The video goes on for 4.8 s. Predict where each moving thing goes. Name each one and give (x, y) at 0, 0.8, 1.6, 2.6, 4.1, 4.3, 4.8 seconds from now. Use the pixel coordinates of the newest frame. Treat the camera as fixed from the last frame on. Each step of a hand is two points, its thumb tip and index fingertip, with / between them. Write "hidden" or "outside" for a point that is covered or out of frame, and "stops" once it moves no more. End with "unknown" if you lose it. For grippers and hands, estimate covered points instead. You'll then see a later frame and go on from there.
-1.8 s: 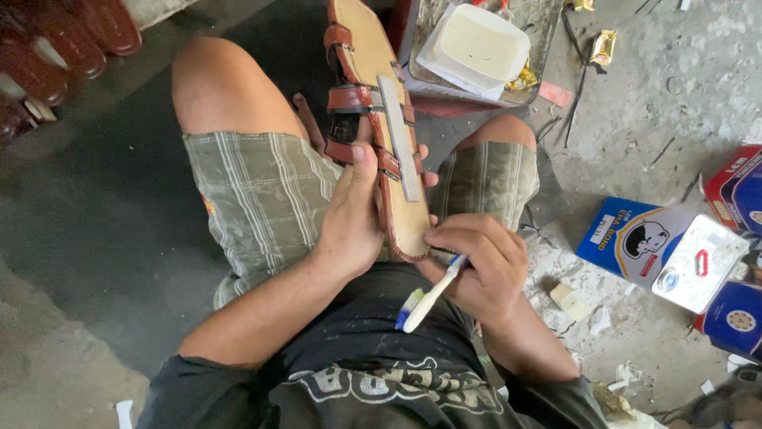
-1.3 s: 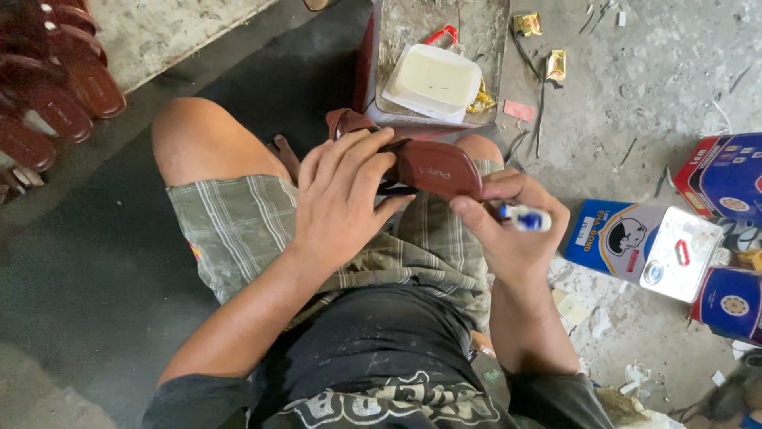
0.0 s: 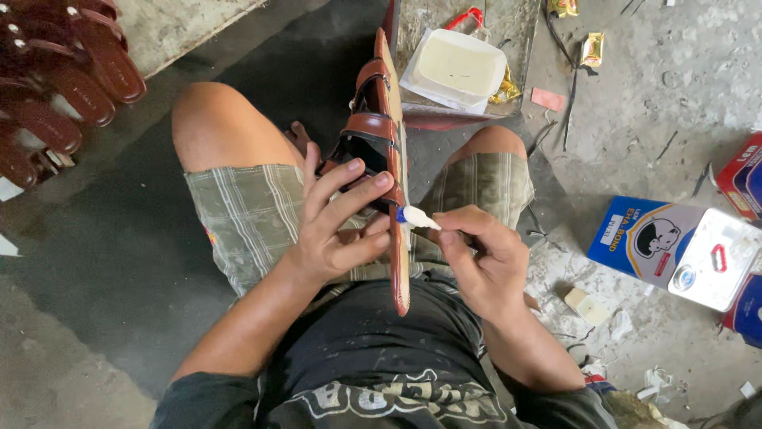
brown strappy sandal with tan sole: (386, 173) (404, 198) (427, 239) (402, 238) (403, 227) (406, 223) (384, 241)
white and blue toothbrush: (433, 224) (447, 240) (473, 192) (451, 230) (454, 257) (470, 273) (528, 80)
left hand: (396, 215)/(385, 229) (406, 235)/(394, 197) (421, 283)/(426, 202) (400, 253)/(394, 159) (401, 240)/(390, 153) (389, 235)/(385, 146) (337, 199)/(397, 185)
right hand: (446, 234)/(440, 226) (458, 243)/(457, 232) (485, 206)/(488, 196) (461, 228)/(467, 225) (469, 248)/(477, 243) (488, 258)/(488, 250) (497, 69)/(491, 63)

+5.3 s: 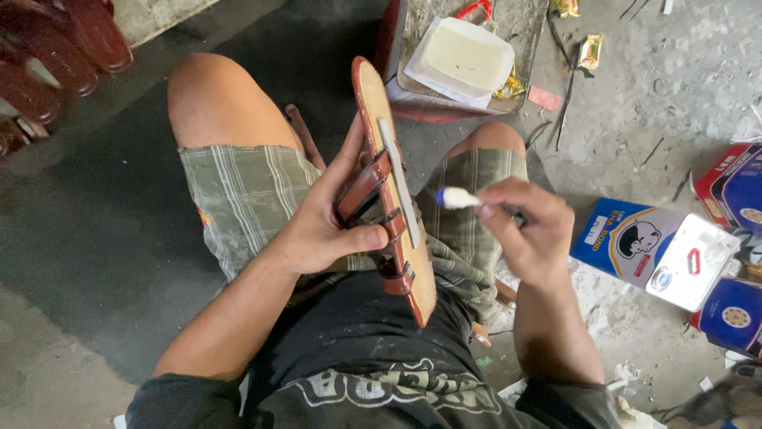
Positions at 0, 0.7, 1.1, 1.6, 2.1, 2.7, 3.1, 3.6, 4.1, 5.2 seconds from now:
brown strappy sandal with tan sole: (392, 197) (406, 202) (402, 199) (403, 196) (400, 192) (407, 201) (400, 243) (449, 186) outside outside
white and blue toothbrush: (475, 201) (454, 239) (456, 244) (455, 267) (456, 269) (475, 191) (508, 114) (508, 51) (531, 96) (454, 160)
left hand: (388, 238)/(358, 118) (410, 259)/(378, 125) (408, 260)/(373, 122) (401, 253)/(371, 121) (400, 242)/(368, 123) (409, 250)/(379, 122) (374, 168)/(396, 170) (423, 153)/(460, 113) outside outside
right hand: (486, 206)/(484, 196) (467, 240)/(471, 234) (471, 242)/(475, 236) (467, 258)/(472, 251) (465, 263)/(472, 254) (472, 208)/(462, 192) (510, 164)/(490, 133) (480, 145)/(483, 118) (482, 121)/(496, 125) (421, 177)/(434, 181)

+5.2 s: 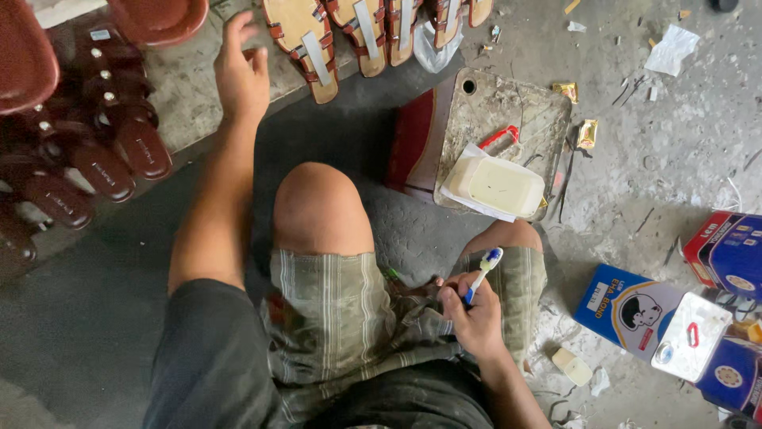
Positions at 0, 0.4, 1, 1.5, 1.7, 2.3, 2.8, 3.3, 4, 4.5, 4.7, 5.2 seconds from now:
brown strappy sandal with tan sole: (126, 105) (135, 106) (414, 264) (446, 335) (446, 353) (448, 325) (471, 342) (484, 364) (504, 418) (510, 427) outside outside
white and blue toothbrush: (481, 276) (490, 290) (479, 306) (518, 280) (533, 227) (538, 275) (501, 340) (509, 369) (515, 412) (531, 397) (527, 411) (533, 409)
left hand: (263, 49)/(246, 14) (157, 141)/(135, 128) (403, 368)/(385, 325) (402, 290)/(426, 242) (413, 335)/(416, 270) (444, 352)/(429, 319) (459, 386)/(469, 380) (470, 402)/(479, 400) outside/(492, 407) outside/(509, 416) outside/(506, 406) outside/(500, 367)
right hand: (449, 291)/(462, 294) (459, 300)/(470, 306) (423, 338)/(453, 331) (493, 301)/(502, 295) (539, 240)/(544, 228) (545, 287)/(546, 274) (512, 349)/(515, 344) (518, 376)/(522, 368) (520, 409)/(530, 405) (536, 396)/(548, 396) (534, 408)/(545, 405) (537, 406)/(550, 400)

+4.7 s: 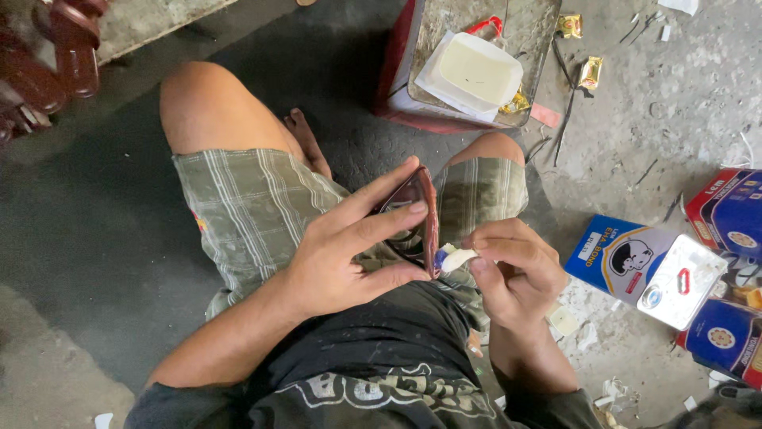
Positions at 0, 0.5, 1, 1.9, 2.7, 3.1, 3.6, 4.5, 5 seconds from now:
brown strappy sandal with tan sole: (421, 222) (428, 245) (428, 274) (378, 254) (400, 252) (405, 259) (407, 259) (406, 265) (378, 227)
white and blue toothbrush: (466, 255) (470, 249) (469, 252) (494, 129) (461, 193) (446, 216) (451, 219) (448, 233) (427, 255)
left hand: (422, 280)/(423, 206) (426, 299)/(430, 191) (419, 298)/(428, 186) (330, 165)/(410, 185) (378, 195)/(385, 144) (392, 211)/(395, 147) (393, 211)/(401, 148) (385, 219)/(395, 155) (331, 149)/(387, 142)
right hand: (473, 253)/(483, 246) (475, 247)/(487, 238) (478, 245)/(486, 239) (501, 142)/(504, 127) (469, 197)/(469, 185) (459, 214)/(462, 209) (469, 218)/(470, 210) (465, 223)/(467, 214) (440, 246)/(440, 240)

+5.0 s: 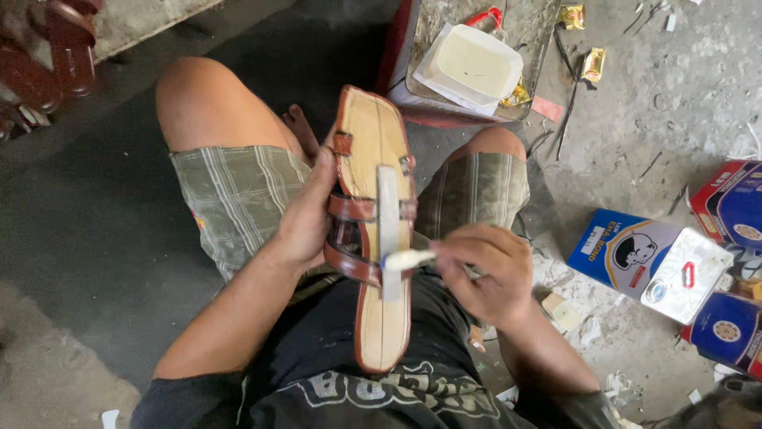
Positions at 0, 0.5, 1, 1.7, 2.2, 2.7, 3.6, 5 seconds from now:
brown strappy sandal with tan sole: (376, 226) (388, 266) (394, 234) (404, 246) (405, 237) (407, 242) (380, 136) (385, 153)
white and blue toothbrush: (426, 255) (509, 77) (481, 166) (450, 230) (455, 232) (456, 240) (482, 227) (426, 242)
left hand: (328, 148)/(385, 140) (373, 249)/(374, 161) (383, 210)/(366, 127) (394, 224)/(374, 135) (400, 227)/(371, 133) (404, 239)/(377, 140) (341, 223)/(391, 165) (362, 217)/(408, 181)
right hand: (439, 245)/(440, 239) (503, 73)/(505, 68) (489, 170)/(488, 158) (463, 224)/(466, 219) (470, 232)/(472, 225) (469, 234)/(474, 227) (430, 250)/(421, 229) (437, 235)/(445, 229)

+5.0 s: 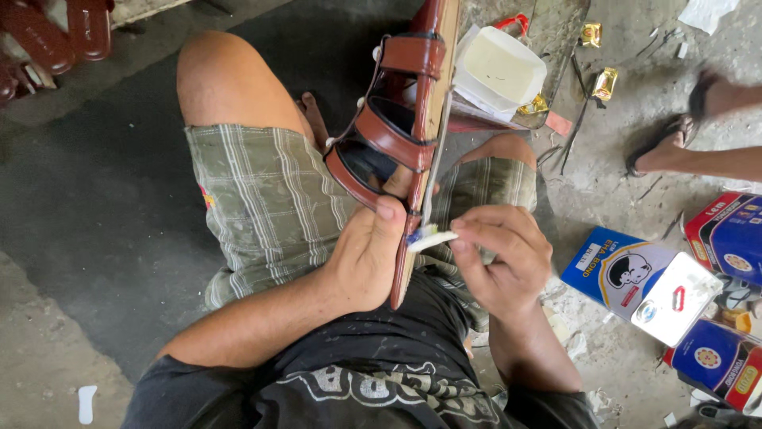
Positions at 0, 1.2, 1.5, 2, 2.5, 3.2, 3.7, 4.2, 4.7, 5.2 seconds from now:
brown strappy sandal with tan sole: (414, 143) (409, 144) (400, 134) (444, 124) (459, 154) (399, 143) (417, 151) (419, 147) (438, 190) (451, 203)
white and blue toothbrush: (443, 237) (433, 256) (423, 265) (526, 234) (533, 231) (534, 88) (443, 232) (446, 238) (467, 214) (479, 213)
left hand: (388, 204)/(431, 175) (374, 184)/(427, 178) (365, 173)/(414, 156) (434, 208)/(427, 169) (445, 188)/(443, 132) (413, 186)/(377, 116) (410, 201)/(401, 203) (413, 201)/(416, 196) (429, 233)/(432, 177) (442, 253)/(447, 166)
right hand: (454, 231)/(464, 226) (448, 245)/(457, 240) (438, 258)/(447, 247) (489, 189)/(516, 198) (484, 207)/(515, 205) (546, 106)/(547, 95) (460, 242)/(459, 228) (455, 250)/(461, 238) (476, 229)/(480, 219) (488, 218)/(495, 209)

